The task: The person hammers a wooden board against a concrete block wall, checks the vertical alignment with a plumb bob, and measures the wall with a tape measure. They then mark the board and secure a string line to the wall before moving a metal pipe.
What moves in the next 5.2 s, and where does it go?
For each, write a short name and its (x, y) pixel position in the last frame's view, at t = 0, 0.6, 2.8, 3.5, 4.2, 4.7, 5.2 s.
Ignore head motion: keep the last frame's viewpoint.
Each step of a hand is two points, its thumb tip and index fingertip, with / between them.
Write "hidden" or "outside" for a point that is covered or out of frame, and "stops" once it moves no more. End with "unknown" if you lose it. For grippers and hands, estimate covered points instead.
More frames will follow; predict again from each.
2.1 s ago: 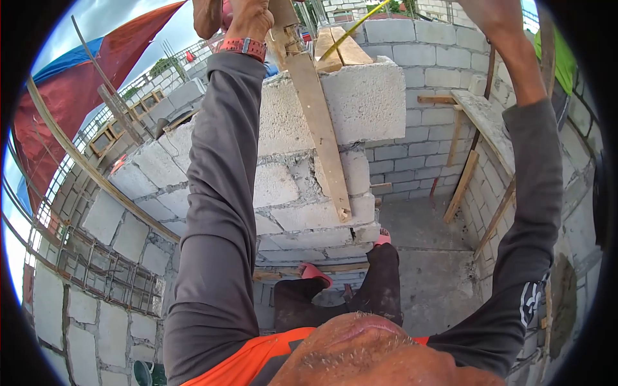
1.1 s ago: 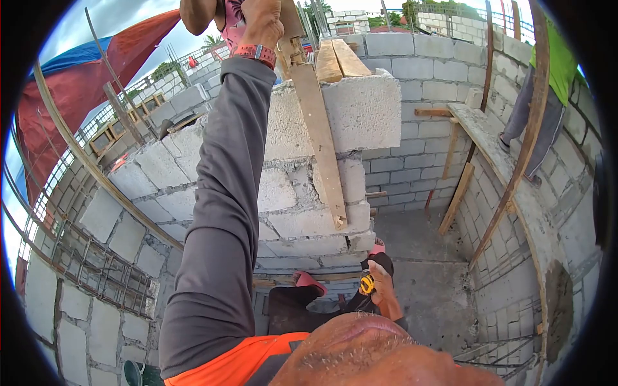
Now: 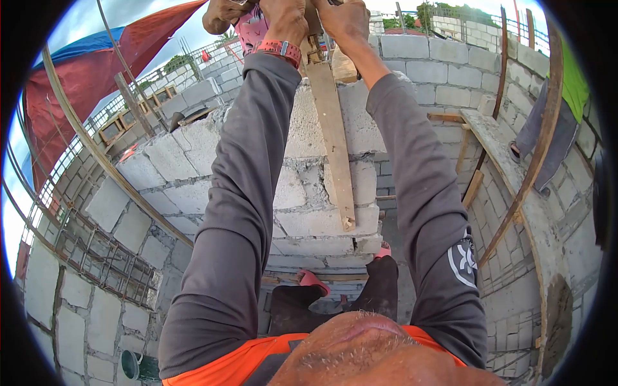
yellow and black tape measure: hidden (363, 38) (367, 146) (363, 147) (364, 72) hidden hidden
right hand: outside (348, 27)/(364, 17) (344, 140)/(362, 102) (338, 144)/(353, 104) (340, 72)/(347, 56) (305, 8)/outside (305, 6)/outside

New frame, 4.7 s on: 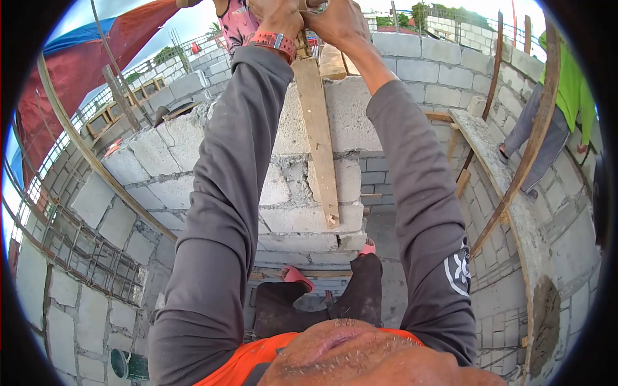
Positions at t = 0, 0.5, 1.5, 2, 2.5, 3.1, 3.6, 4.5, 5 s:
yellow and black tape measure: hidden hidden (325, 10) (329, 8) (335, 4) (340, 4) stops
small metal plumb bob: hidden hidden hidden hidden (294, 292) (287, 306) stops
right hand: (295, 2)/outside (294, 0)/outside outside outside outside outside stops

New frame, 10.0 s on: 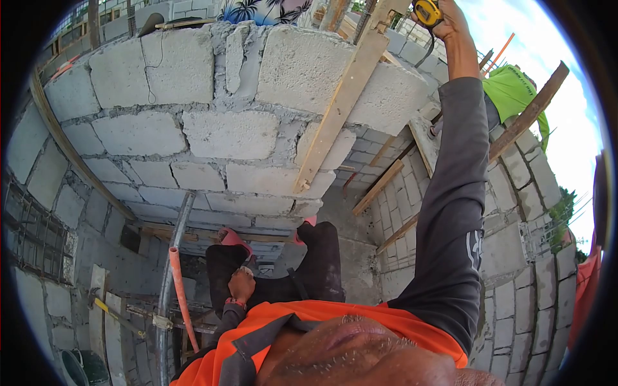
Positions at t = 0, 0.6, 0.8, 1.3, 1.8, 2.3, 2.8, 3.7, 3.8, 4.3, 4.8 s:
small metal plumb bob: (247, 270) (248, 271) (248, 271) (247, 270) (248, 271) (248, 271) (248, 271) (248, 270) (248, 271) (247, 272) (255, 244)
left hand: (249, 274)/(249, 274) (250, 274)/(249, 274) (250, 275)/(250, 274) (250, 275)/(249, 274) (250, 274)/(249, 274) (249, 274)/(249, 274) (249, 274)/(250, 274) (249, 274)/(249, 274) (249, 274)/(249, 274) (249, 275)/(250, 274) (259, 245)/(258, 246)

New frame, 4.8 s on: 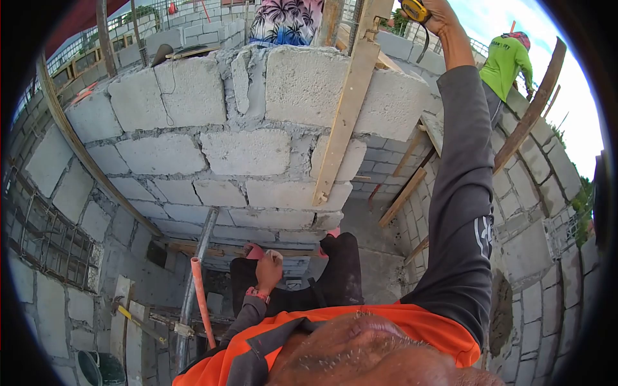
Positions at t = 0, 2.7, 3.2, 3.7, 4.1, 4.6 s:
yellow and black tape measure: (415, 9) hidden hidden (403, 145) (351, 59) (291, 27)

